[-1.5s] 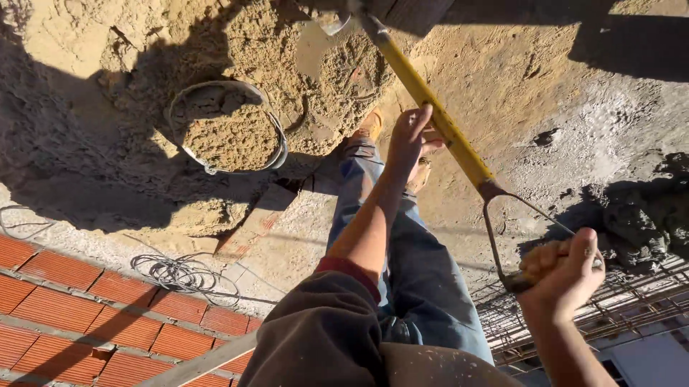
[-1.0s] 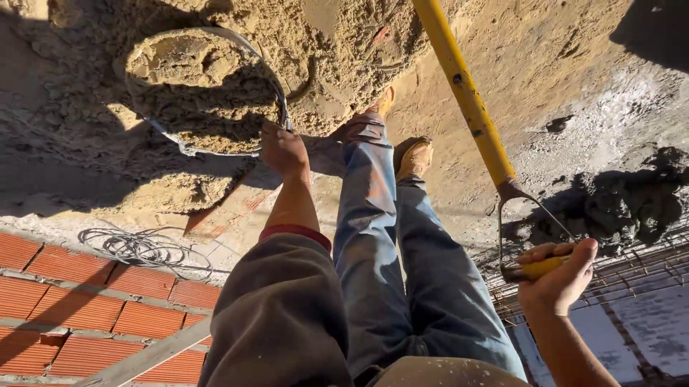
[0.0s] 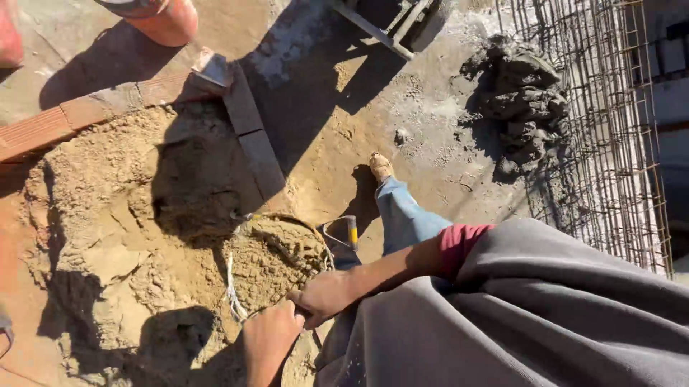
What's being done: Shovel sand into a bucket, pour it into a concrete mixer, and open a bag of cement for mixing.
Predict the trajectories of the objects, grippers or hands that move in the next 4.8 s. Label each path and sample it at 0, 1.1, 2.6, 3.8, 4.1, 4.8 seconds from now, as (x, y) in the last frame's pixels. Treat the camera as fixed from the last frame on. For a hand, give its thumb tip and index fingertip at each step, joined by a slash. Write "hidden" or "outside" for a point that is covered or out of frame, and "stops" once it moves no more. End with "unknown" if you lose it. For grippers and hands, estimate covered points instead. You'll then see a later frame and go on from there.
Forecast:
dark gray plastic bucket: (278, 267) (390, 99) outside (390, 53) (351, 136) (261, 202)
left hand: (301, 322)/(286, 324) (321, 174)/(327, 168) outside (385, 96)/(359, 68) (342, 115)/(334, 109) (261, 203)/(259, 220)
right hand: (316, 329)/(304, 299) (494, 20)/(490, 62) outside (402, 65)/(397, 54) (394, 104)/(383, 93) (513, 134)/(513, 136)

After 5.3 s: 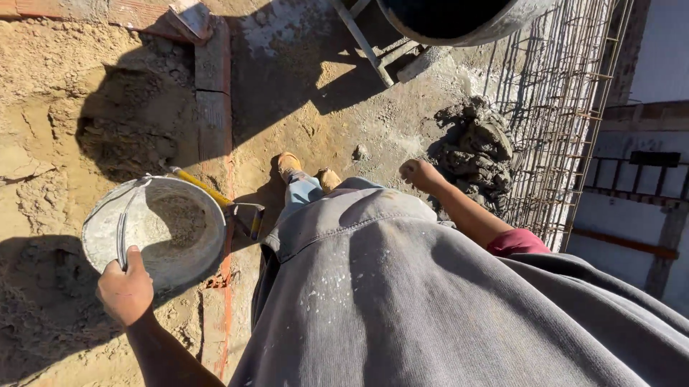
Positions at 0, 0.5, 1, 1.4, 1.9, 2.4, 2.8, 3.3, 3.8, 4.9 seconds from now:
yellow-handled shovel: (209, 192) (209, 192) (209, 192) (197, 190) (234, 187) (229, 200) (226, 261) (198, 183) (159, 166) (217, 251)
dark gray plastic bucket: (154, 236) (204, 313) (180, 280) (149, 266) (154, 269) stops
left hand: (135, 248)/(140, 270) (169, 344)/(167, 349) (174, 303)/(176, 302) (173, 267)/(166, 268) (221, 176)/(224, 179) (195, 196)/(202, 200) (217, 249)/(224, 253) (195, 171)/(200, 176) (138, 156)/(142, 160) (207, 243)/(213, 246)
right hand: (402, 172)/(404, 174) (392, 181)/(391, 183) (290, 191)/(296, 200) (275, 195)/(273, 209) (292, 193)/(292, 208) (332, 167)/(344, 177) (318, 254)/(327, 247) (317, 181)/(319, 202) (231, 159)/(235, 175) (312, 255)/(317, 240)

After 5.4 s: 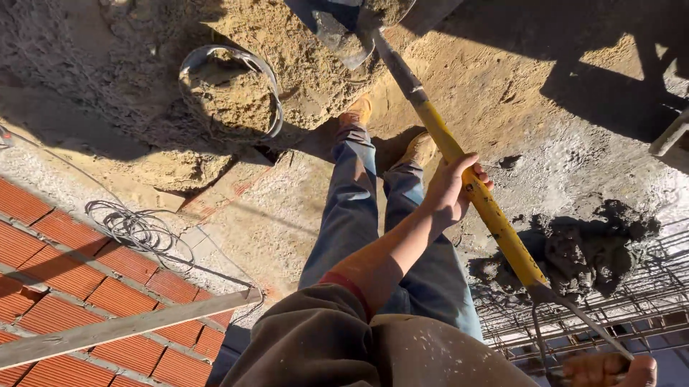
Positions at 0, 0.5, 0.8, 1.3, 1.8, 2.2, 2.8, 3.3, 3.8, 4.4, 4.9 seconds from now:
yellow-handled shovel: (452, 156) (369, 24) (380, 35) (363, 50) stops
dark gray plastic bucket: (230, 94) (217, 51) (221, 63) (163, 128) outside outside hidden hidden hidden hidden hidden
left hand: (471, 150)/(468, 153) (302, 106)/(281, 114) (277, 124)/(265, 125) (222, 155)/(203, 157) (421, 369)/(399, 335) outside/(590, 351) (656, 128)/(626, 125) unknown
right hand: (646, 362)/(611, 371) (490, 138)/(467, 159) (500, 143)/(475, 161) (465, 226)/(476, 204) (369, 365)/(395, 305) (668, 336)/(631, 323) outside unknown

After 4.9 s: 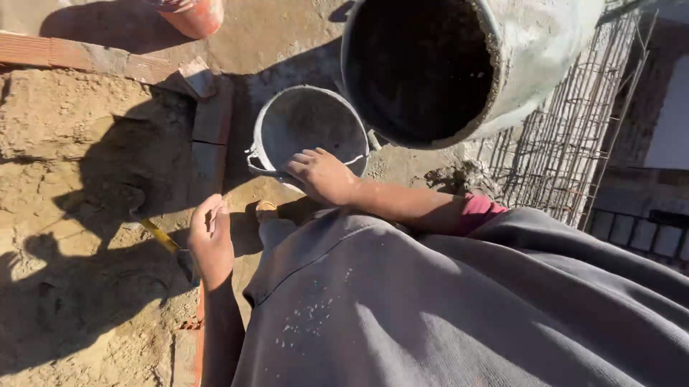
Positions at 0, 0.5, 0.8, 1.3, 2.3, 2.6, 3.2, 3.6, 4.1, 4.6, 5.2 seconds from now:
dark gray plastic bucket: (309, 138) (196, 223) (125, 232) (86, 284) outside (136, 377) (135, 351) (141, 340) (125, 353) (130, 351) (131, 341)
left hand: (225, 208)/(220, 197) (189, 223)/(186, 216) (119, 240)/(116, 244) (55, 302)/(70, 309) outside outside (140, 366)/(143, 373) (144, 363)/(147, 372) (132, 366)/(136, 372) (135, 369)/(138, 378) (139, 363)/(139, 374)
right hand: (301, 184)/(288, 170) (235, 214)/(234, 199) (359, 229)/(362, 230) (353, 248)/(358, 247) (341, 258)/(344, 256) (294, 282)/(298, 279) (299, 314)/(304, 314) (288, 322)/(293, 317) (282, 320)/(288, 318) stops

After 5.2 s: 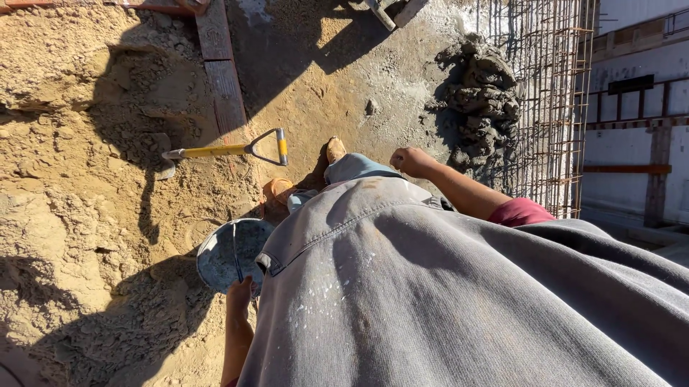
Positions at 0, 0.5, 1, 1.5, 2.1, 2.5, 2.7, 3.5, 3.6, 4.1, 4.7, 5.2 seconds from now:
dark gray plastic bucket: (235, 256) (234, 265) (233, 257) (231, 257) (236, 260) (234, 261) (233, 262) (225, 247) (226, 246) (225, 242) (217, 238) (205, 241)
left hand: (251, 273)/(255, 283) (250, 278)/(254, 287) (249, 274)/(252, 284) (249, 274)/(252, 284) (253, 277)/(257, 287) (250, 277)/(252, 287) (243, 275)/(245, 285) (231, 262)/(228, 270) (228, 261)/(224, 268) (225, 256)/(225, 260) (224, 258)/(224, 264) (249, 243)/(254, 253)
right hand: (390, 161)/(393, 161) (388, 160)/(391, 161) (389, 160)/(391, 160) (390, 161)/(392, 161) (390, 163)/(393, 163) (390, 165)/(393, 164) (393, 165)/(395, 166) (403, 174)/(405, 172) (403, 176)/(406, 174) (420, 175)/(419, 171) (409, 180)/(411, 177) (399, 175)/(400, 173)

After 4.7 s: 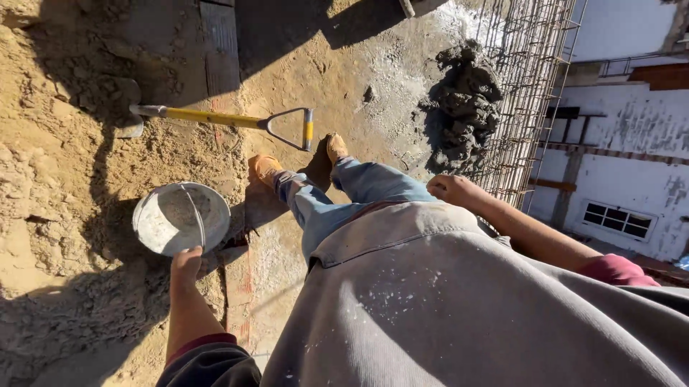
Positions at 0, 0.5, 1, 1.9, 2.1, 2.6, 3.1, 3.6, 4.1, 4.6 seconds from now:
dark gray plastic bucket: (182, 219) (166, 222) stops
left hand: (197, 248)/(194, 253) (234, 235)/(238, 246) (221, 231)/(224, 245) (291, 222)/(287, 230) (295, 227)/(288, 229) (313, 212)/(312, 221) (306, 165)/(306, 183) (244, 23)/(247, 33) (246, 40)/(248, 46) (304, 101)/(306, 107)
right hand: (430, 190)/(429, 186) (423, 185)/(421, 182) (437, 182)/(434, 185) (445, 129)/(441, 131) (448, 123)/(444, 126) (465, 115)/(462, 120) (479, 94)/(475, 101) (484, 3)/(479, 16) outside (485, 50)/(483, 59)

